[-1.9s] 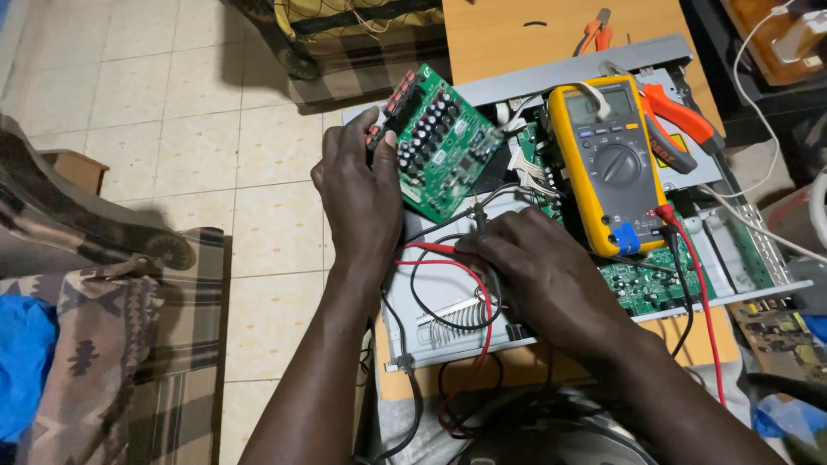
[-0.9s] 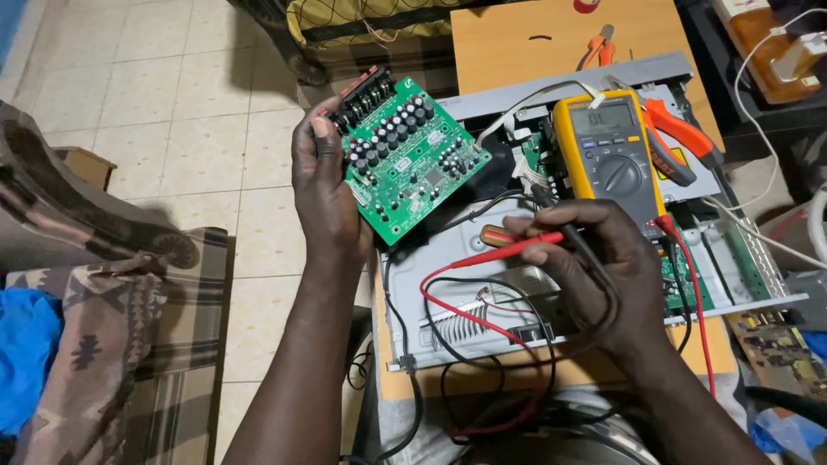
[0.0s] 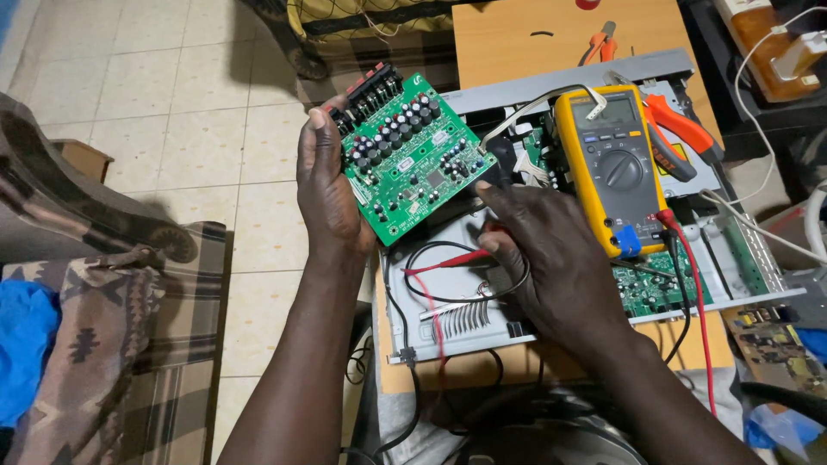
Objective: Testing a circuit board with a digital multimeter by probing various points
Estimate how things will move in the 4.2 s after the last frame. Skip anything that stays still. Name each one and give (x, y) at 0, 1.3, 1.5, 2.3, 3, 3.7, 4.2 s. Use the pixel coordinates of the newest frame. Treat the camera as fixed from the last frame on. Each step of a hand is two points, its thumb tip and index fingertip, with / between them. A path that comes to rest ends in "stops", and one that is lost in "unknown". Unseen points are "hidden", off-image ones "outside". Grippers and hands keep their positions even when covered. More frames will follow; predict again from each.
red multimeter probe: (468, 258) (455, 267) (452, 265) (469, 246) (463, 254) (553, 247) (470, 241)
black multimeter probe: hidden (469, 300) (478, 298) (496, 284) (484, 264) (506, 280) (527, 294)
left hand: (317, 115)/(344, 101) (322, 114)/(347, 100) (315, 115)/(344, 99) (316, 114)/(344, 104) (313, 117)/(342, 103) (310, 112)/(333, 96) (305, 121)/(329, 108)
right hand: (489, 241)/(481, 188) (463, 285)/(474, 288) (459, 283)/(468, 268) (467, 258)/(469, 251) (467, 251)/(468, 236) (427, 264)/(413, 234) (502, 217)/(519, 218)

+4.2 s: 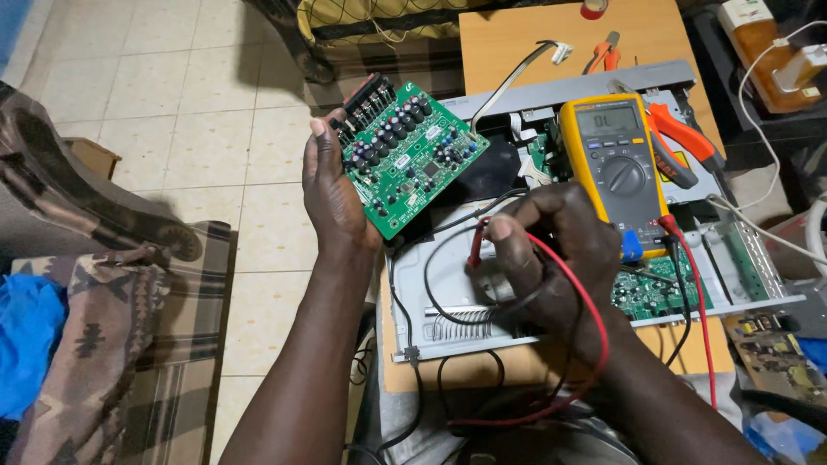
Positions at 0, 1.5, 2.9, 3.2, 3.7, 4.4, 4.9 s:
green circuit board: (408, 156) (413, 158) (438, 150) (446, 143) (457, 121) (459, 146) (452, 148)
red multimeter probe: (477, 243) (500, 214) (571, 334) (569, 328) (557, 297) (556, 297) (544, 291)
black multimeter probe: (532, 296) (608, 224) (565, 197) (573, 195) (578, 169) (581, 195) (570, 182)
left hand: (316, 123)/(339, 110) (324, 122)/(348, 111) (340, 115)/(367, 94) (346, 115)/(369, 92) (348, 113)/(369, 83) (364, 113)/(400, 107) (403, 135)/(389, 112)
right hand: (509, 219)/(526, 220) (573, 171)/(546, 190) (506, 188)/(498, 189) (515, 181)/(513, 179) (530, 174)/(533, 151) (552, 169)/(533, 158) (553, 153)/(527, 143)

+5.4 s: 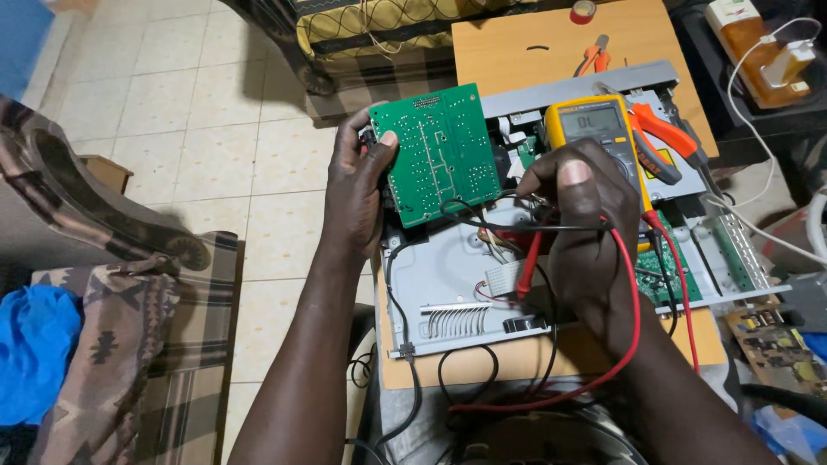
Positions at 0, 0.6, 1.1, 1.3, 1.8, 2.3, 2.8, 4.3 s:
red multimeter probe: (530, 262) (510, 246) (486, 242) (477, 233) (474, 227) (463, 239) (496, 250) (377, 180)
black multimeter probe: (543, 204) (556, 197) (563, 209) (557, 215) (552, 224) (543, 223) (547, 212) (528, 191)
left hand: (391, 140)/(381, 113) (395, 136)/(390, 104) (397, 142)/(378, 118) (399, 142)/(377, 120) (396, 146)/(372, 126) (399, 149)/(372, 125) (497, 243)/(504, 193) (406, 164)/(385, 129)
right hand: (581, 165)/(527, 196) (556, 146)/(516, 195) (508, 181)/(507, 187) (502, 180)/(504, 195) (500, 193)/(510, 184) (494, 203)/(507, 194) (505, 191)/(523, 182) (511, 182)/(516, 155)

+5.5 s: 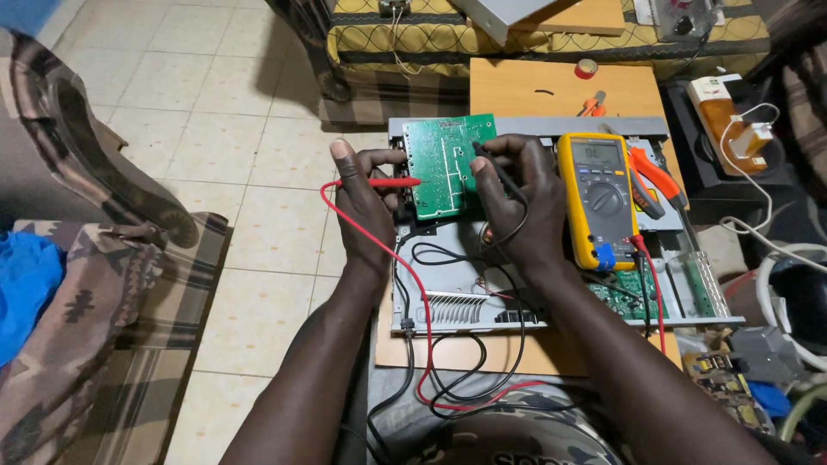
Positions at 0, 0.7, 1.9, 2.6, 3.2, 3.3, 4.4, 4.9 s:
green circuit board: (450, 165) (445, 165) (473, 165) (478, 168) (477, 167) (476, 167) (463, 159) (461, 164)
red multimeter probe: (394, 182) (395, 160) (355, 152) (364, 160) (366, 158) stops
black multimeter probe: (499, 172) (512, 160) (553, 141) (565, 135) (564, 133) (562, 132) (522, 159) (515, 155)
left hand: (336, 149)/(407, 157) (416, 153)/(411, 144) (362, 145)/(358, 136) (376, 147)/(376, 143) (378, 144)/(380, 138) stops
right hand: (480, 160)/(493, 148) (494, 147)/(487, 134) (486, 181)/(538, 149) (506, 177)/(538, 151) (499, 169)/(540, 147) (496, 169)/(540, 137) (499, 155)/(522, 124) (499, 155)/(518, 118)

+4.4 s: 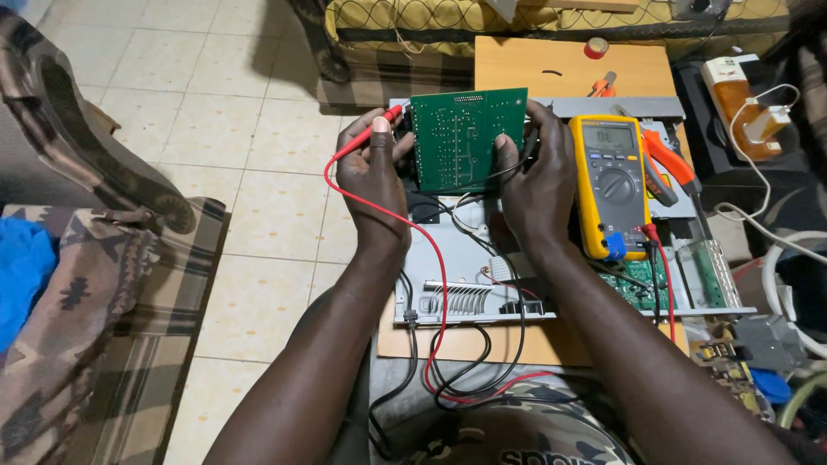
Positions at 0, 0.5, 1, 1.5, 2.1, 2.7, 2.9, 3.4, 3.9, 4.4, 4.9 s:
red multimeter probe: (370, 132) (369, 134) (393, 134) (425, 116) (422, 118) stops
black multimeter probe: (530, 139) (522, 136) (515, 149) (521, 147) (492, 145) (488, 146) (489, 147) (487, 148) (489, 154) (488, 156) (494, 148)
left hand: (378, 120)/(377, 111) (377, 123)/(377, 113) (416, 126)/(412, 116) (451, 115)/(441, 103) (439, 121)/(435, 107) (442, 122)/(436, 108) (443, 125)/(439, 112) (443, 124)/(437, 113) (440, 125)/(437, 114) (440, 125)/(438, 115) (436, 125)/(439, 122)
right hand: (505, 135)/(531, 102) (505, 135)/(527, 96) (491, 151)/(515, 103) (495, 141)/(515, 106) (486, 146)/(482, 128) (486, 148)/(478, 129) (485, 149)/(477, 130) (486, 148)/(479, 132) (486, 151)/(475, 136) (486, 153)/(475, 138) (492, 146)/(485, 134)

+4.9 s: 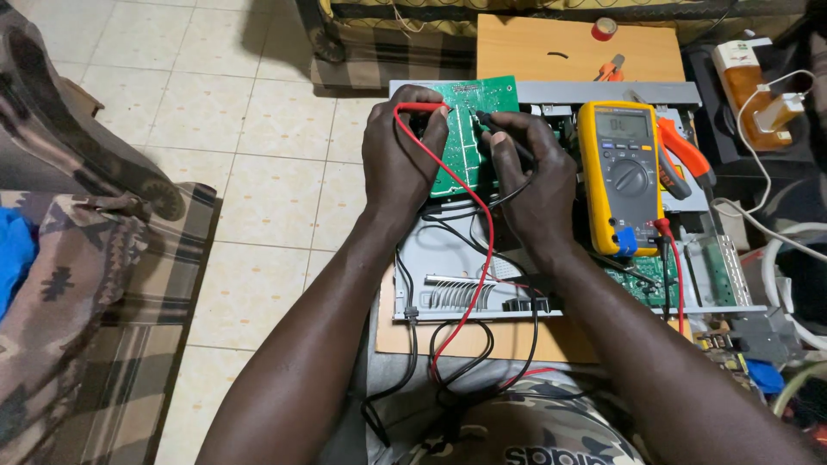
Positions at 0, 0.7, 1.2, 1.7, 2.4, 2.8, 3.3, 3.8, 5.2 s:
red multimeter probe: (421, 107) (418, 116) (421, 115) (421, 114) (421, 115) (426, 121) (427, 121) (426, 119) (431, 126)
black multimeter probe: (501, 137) (506, 137) (503, 143) (503, 143) (506, 146) (511, 150) (512, 149) (517, 151) (520, 154)
left hand: (440, 110)/(443, 108) (439, 120)/(435, 111) (442, 123)/(439, 111) (442, 121)/(441, 111) (445, 125)/(444, 114) (450, 129)/(448, 120) (451, 132)/(449, 122) (452, 130)/(451, 122) (455, 140)/(455, 132)
right hand: (499, 134)/(492, 121) (485, 133)/(486, 120) (489, 138)/(486, 123) (489, 137)/(487, 124) (492, 141)/(489, 131) (497, 144)/(494, 135) (498, 143)/(496, 137) stops

